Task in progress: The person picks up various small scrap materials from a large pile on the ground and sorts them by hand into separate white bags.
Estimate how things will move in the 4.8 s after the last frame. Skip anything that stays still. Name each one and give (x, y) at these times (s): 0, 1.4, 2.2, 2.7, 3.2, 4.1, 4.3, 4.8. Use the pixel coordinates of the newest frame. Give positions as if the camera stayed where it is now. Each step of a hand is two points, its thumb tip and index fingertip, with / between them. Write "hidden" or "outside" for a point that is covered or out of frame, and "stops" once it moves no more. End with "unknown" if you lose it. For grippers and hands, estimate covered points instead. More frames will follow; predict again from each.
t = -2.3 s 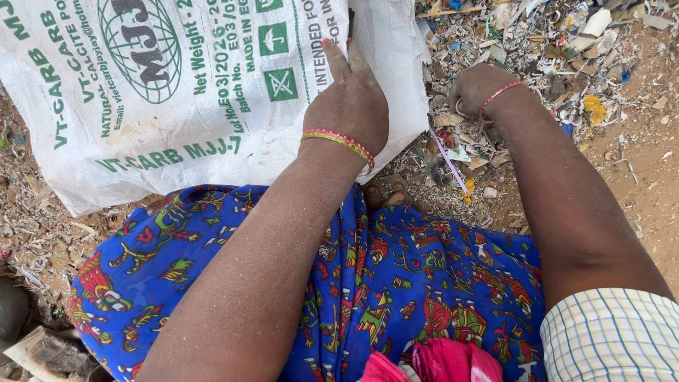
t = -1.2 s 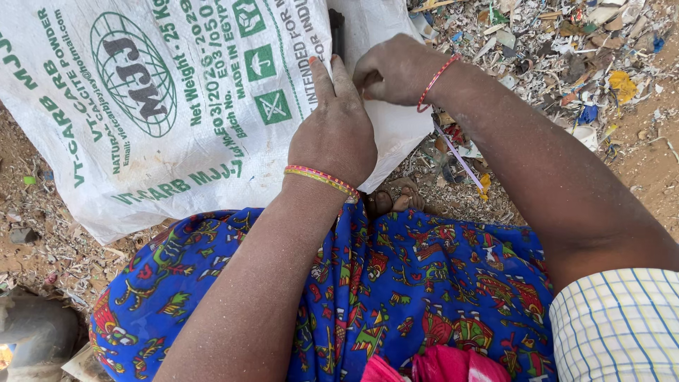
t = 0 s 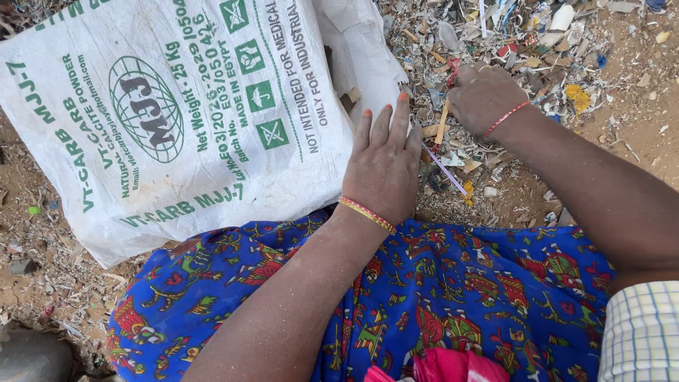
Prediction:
white woven sack with green VT-CARB print: (202, 117) (179, 121) (194, 118) stops
thin dark rod: hidden hidden hidden hidden (461, 104) outside outside outside
red plastic scrap: hidden hidden hidden hidden hidden (542, 110) (542, 107) (494, 111)
left hand: (402, 146)/(399, 111) (340, 123)/(323, 88) (358, 120)/(370, 76) (361, 130)/(361, 110) (392, 138)/(382, 112) (455, 160)/(422, 94) (456, 159)/(433, 88) (467, 140)/(465, 122)
right hand: (444, 112)/(457, 109) (475, 115)/(474, 102) (478, 78)/(473, 70) (453, 152)/(435, 106) (489, 141)/(493, 101) (634, 135)/(619, 99) (632, 101)/(601, 75) (553, 85)/(516, 98)

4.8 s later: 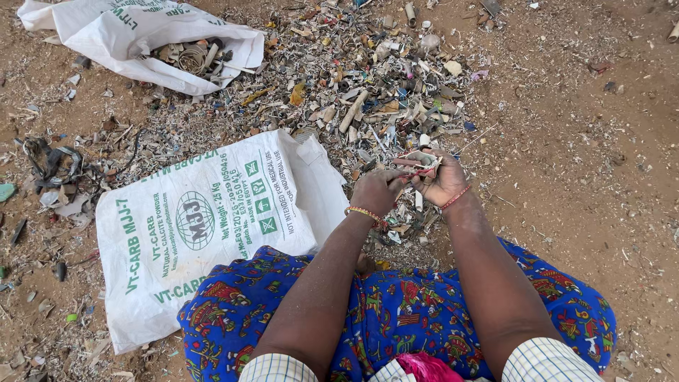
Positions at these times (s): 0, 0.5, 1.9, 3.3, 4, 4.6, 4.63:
white woven sack with green VT-CARB print: (217, 225) (217, 225) (217, 225) (217, 225) (217, 225) (230, 214) (233, 214)
thin lavender plastic straw: hidden hidden (453, 141) (393, 132) stops
thin dark rod: (496, 149) (490, 148) (380, 145) (396, 164) (402, 168) (348, 176) (346, 173)
red plastic scrap: (412, 163) (344, 138) hidden hidden hidden hidden hidden
small dark blue plastic piece: hidden hidden (405, 162) (319, 170) (371, 173) (318, 225) (318, 225)
left hand: (403, 179)/(400, 174) (350, 157)/(352, 162) (386, 166)/(383, 157) (326, 174)/(319, 161) (364, 182)/(358, 147) (299, 213)/(281, 193) (299, 214)/(281, 193)
right hand: (432, 146)/(419, 156) (448, 137)/(435, 137) (412, 170)/(399, 151) (377, 158)/(369, 157) (384, 164)/(370, 167) (366, 139)/(357, 146) (367, 136)/(357, 144)

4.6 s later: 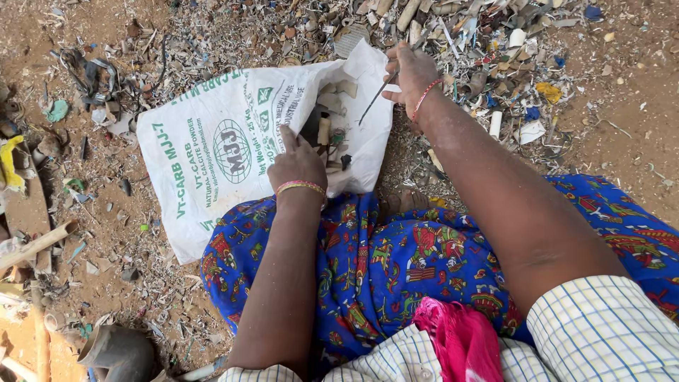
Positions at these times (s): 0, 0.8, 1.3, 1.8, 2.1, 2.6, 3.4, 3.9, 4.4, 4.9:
white woven sack with green VT-CARB print: (258, 149) (279, 105) (272, 108) (250, 146) (241, 155) (240, 148) (241, 139) stops
small green wire scrap: (337, 138) (340, 132) (362, 109) hidden hidden hidden hidden hidden hidden hidden
short white tube: (495, 124) (495, 124) (495, 124) (495, 124) (495, 124) (482, 131) hidden hidden hidden hidden
left hand: (315, 158)/(293, 133) (332, 149)/(319, 107) (331, 145)/(319, 108) (328, 155)/(315, 114) (330, 153)/(309, 130) (323, 148)/(311, 132) (323, 141)/(309, 113) (323, 142)/(311, 114) (321, 142)/(309, 115) (322, 141)/(310, 122)
right hand: (401, 47)/(388, 58) (352, 144)/(341, 127) (363, 108)/(360, 101) (565, 83)/(553, 69) (505, 119)/(503, 112) (480, 136)/(506, 130) (427, 78)/(432, 68) (451, 93)/(468, 85) (424, 105)/(419, 102) (437, 131)/(426, 128)

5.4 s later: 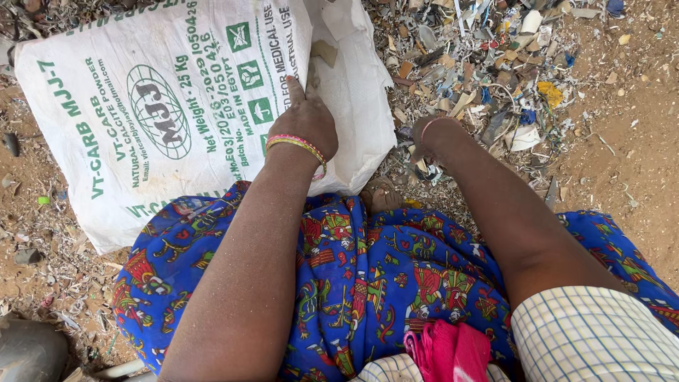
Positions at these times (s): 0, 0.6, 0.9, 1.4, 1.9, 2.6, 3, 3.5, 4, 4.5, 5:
flat beige plastic strip: hidden hidden hidden hidden (449, 82) (465, 98) (492, 88) (468, 124) (450, 117) (446, 122) (456, 112)
left hand: (317, 123)/(302, 93) (316, 111)/(298, 64) (368, 117)/(364, 95) (384, 158)/(385, 121) (380, 153)/(384, 120) (382, 141)/(384, 120) (381, 132)/(370, 108) (354, 125)/(345, 92) (356, 128)/(348, 92) (361, 131)/(353, 94) (364, 130)/(357, 93)
right hand: (417, 156)/(430, 144) (460, 106)/(449, 91) (445, 106)/(443, 104) (422, 134)/(422, 129) (455, 79)/(462, 91) (472, 84)/(475, 87) (494, 76)/(508, 73) (480, 112)/(485, 108) (463, 115)/(460, 108) (458, 120)/(455, 113) (465, 117)/(467, 97)

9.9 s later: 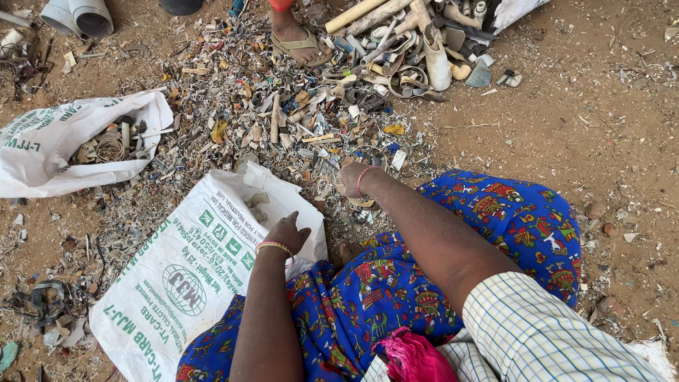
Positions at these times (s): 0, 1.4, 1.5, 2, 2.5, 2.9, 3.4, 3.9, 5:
flat beige plastic strip: (351, 195) (346, 195) (346, 195) (347, 196) (345, 194) (344, 199) (316, 194) (300, 197) hidden
left hand: (308, 230)/(293, 212) (308, 233)/(295, 215) (308, 233)/(295, 215) (309, 233)/(296, 215) (309, 233)/(296, 215) (313, 233)/(299, 216) (316, 209)/(318, 207) (298, 209)/(287, 197) (301, 212)/(297, 217)
right hand: (350, 192)/(348, 184) (345, 188)/(351, 186) (344, 188)/(350, 186) (345, 189)/(352, 187) (347, 189)/(351, 187) (349, 188)/(346, 185) (324, 179)/(322, 176) (330, 178)/(324, 162) (311, 209)/(318, 202)

